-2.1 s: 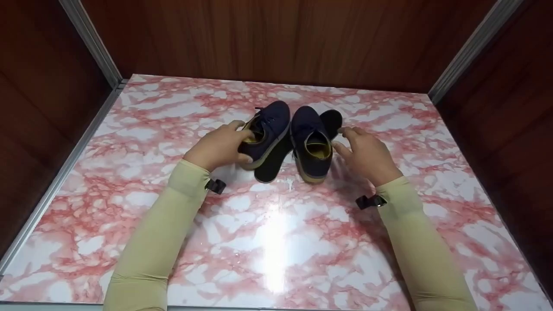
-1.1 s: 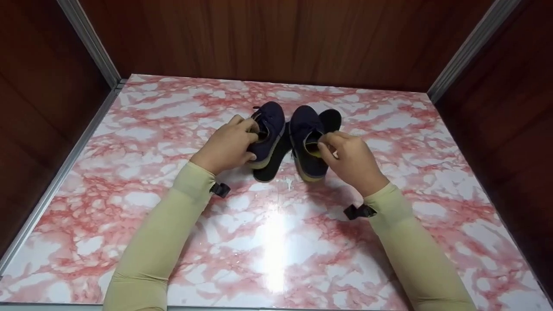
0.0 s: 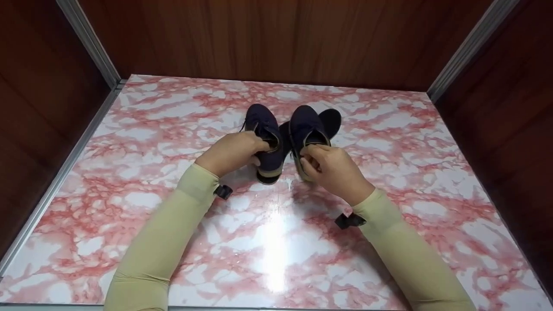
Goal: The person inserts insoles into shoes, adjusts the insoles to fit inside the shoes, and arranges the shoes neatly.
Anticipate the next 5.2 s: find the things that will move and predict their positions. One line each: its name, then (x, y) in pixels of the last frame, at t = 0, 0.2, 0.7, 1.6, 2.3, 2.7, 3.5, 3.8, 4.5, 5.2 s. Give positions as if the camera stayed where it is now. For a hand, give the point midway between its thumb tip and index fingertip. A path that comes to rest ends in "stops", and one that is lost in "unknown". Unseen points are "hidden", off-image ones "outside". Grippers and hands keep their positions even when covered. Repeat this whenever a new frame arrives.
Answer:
navy lace-up shoe: (265, 139) (263, 139) (264, 141) (256, 145) (252, 145) (254, 147) (251, 149) (250, 149) (253, 153) (267, 169)
left hand: (268, 160) (271, 158) (265, 150) (268, 150) (260, 146) (257, 146) (262, 149) (265, 144) (267, 151) (275, 167)
right hand: (305, 156) (303, 156) (303, 155) (304, 156) (305, 156) (305, 155) (304, 159) (305, 159) (306, 157) (300, 166)

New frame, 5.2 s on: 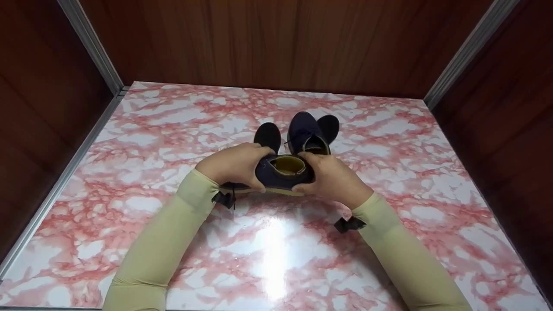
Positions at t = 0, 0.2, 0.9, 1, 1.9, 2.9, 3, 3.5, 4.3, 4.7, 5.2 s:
navy lace-up shoe: (266, 174) (268, 176) (273, 189) (273, 190) (276, 195) (271, 175) stops
black insole: (327, 130) (327, 130) (327, 130) (327, 130) (327, 130) (324, 121) (324, 122) (322, 121) (322, 121) (322, 121) (316, 119)
left hand: (275, 172) (277, 176) (280, 187) (280, 188) (283, 194) (284, 172) stops
right hand: (299, 171) (301, 174) (306, 188) (306, 189) (307, 194) (306, 174) (307, 176) (306, 175) (322, 147) (322, 153) (325, 149)

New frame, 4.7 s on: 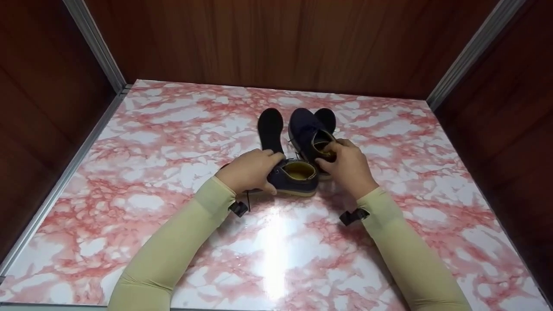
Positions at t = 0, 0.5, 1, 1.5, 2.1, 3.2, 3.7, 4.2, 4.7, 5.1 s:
navy lace-up shoe: (313, 138) (311, 139) (324, 131) (351, 126) (358, 131) stops
black insole: (325, 121) (319, 119) (313, 137) (313, 137) (313, 137) (313, 137) (313, 137) (317, 134) (326, 140) (327, 142)
left hand: (285, 174) (285, 174) (285, 174) (285, 175) (285, 175) (289, 169) (281, 153) (284, 162) (282, 170) (280, 171)
right hand: (325, 153) (328, 149) (340, 140) (363, 134) (370, 139) (371, 140) (342, 137) (319, 161) (334, 164) (342, 168)

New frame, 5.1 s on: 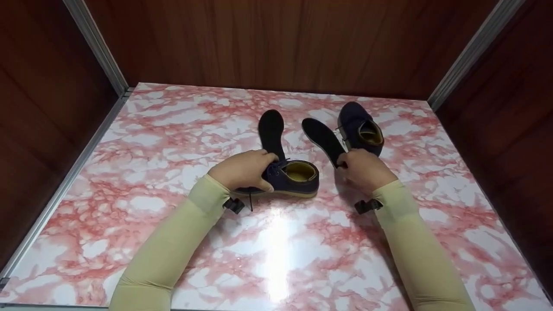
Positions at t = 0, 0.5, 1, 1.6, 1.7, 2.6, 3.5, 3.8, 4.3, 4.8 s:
black insole: (326, 143) (325, 143) (320, 146) (320, 152) (320, 151) (323, 151) (328, 164) (331, 165) (338, 175) (336, 171)

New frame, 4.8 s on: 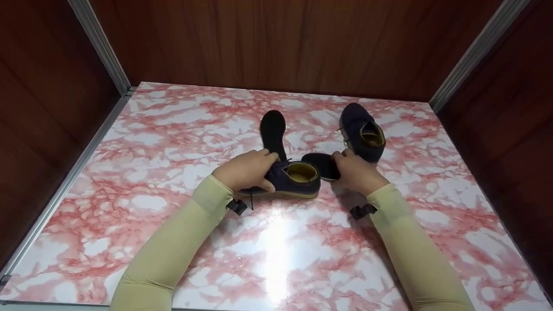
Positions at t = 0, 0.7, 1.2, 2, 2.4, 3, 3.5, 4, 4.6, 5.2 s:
black insole: (338, 172) (348, 151) (347, 154) (347, 161) (348, 161) (347, 161) (343, 162) (338, 164) (333, 167) (330, 168)
left hand: (281, 175) (281, 174) (282, 172) (293, 184) stops
right hand: (337, 169) (344, 151) (339, 147) (337, 157) (336, 159) (335, 159) (331, 161) (325, 164) (321, 165) (319, 165)

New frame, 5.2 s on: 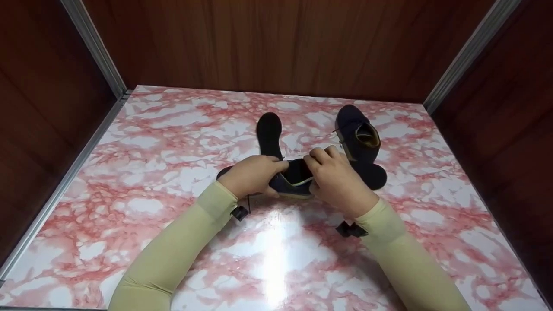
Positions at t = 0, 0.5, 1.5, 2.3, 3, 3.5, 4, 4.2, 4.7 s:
black insole: (326, 168) (320, 170) (321, 169) (317, 170) (317, 170) (317, 168) (314, 169) stops
right hand: (314, 167) (315, 169) (316, 167) (312, 169) (326, 172) (323, 168) (318, 168) stops

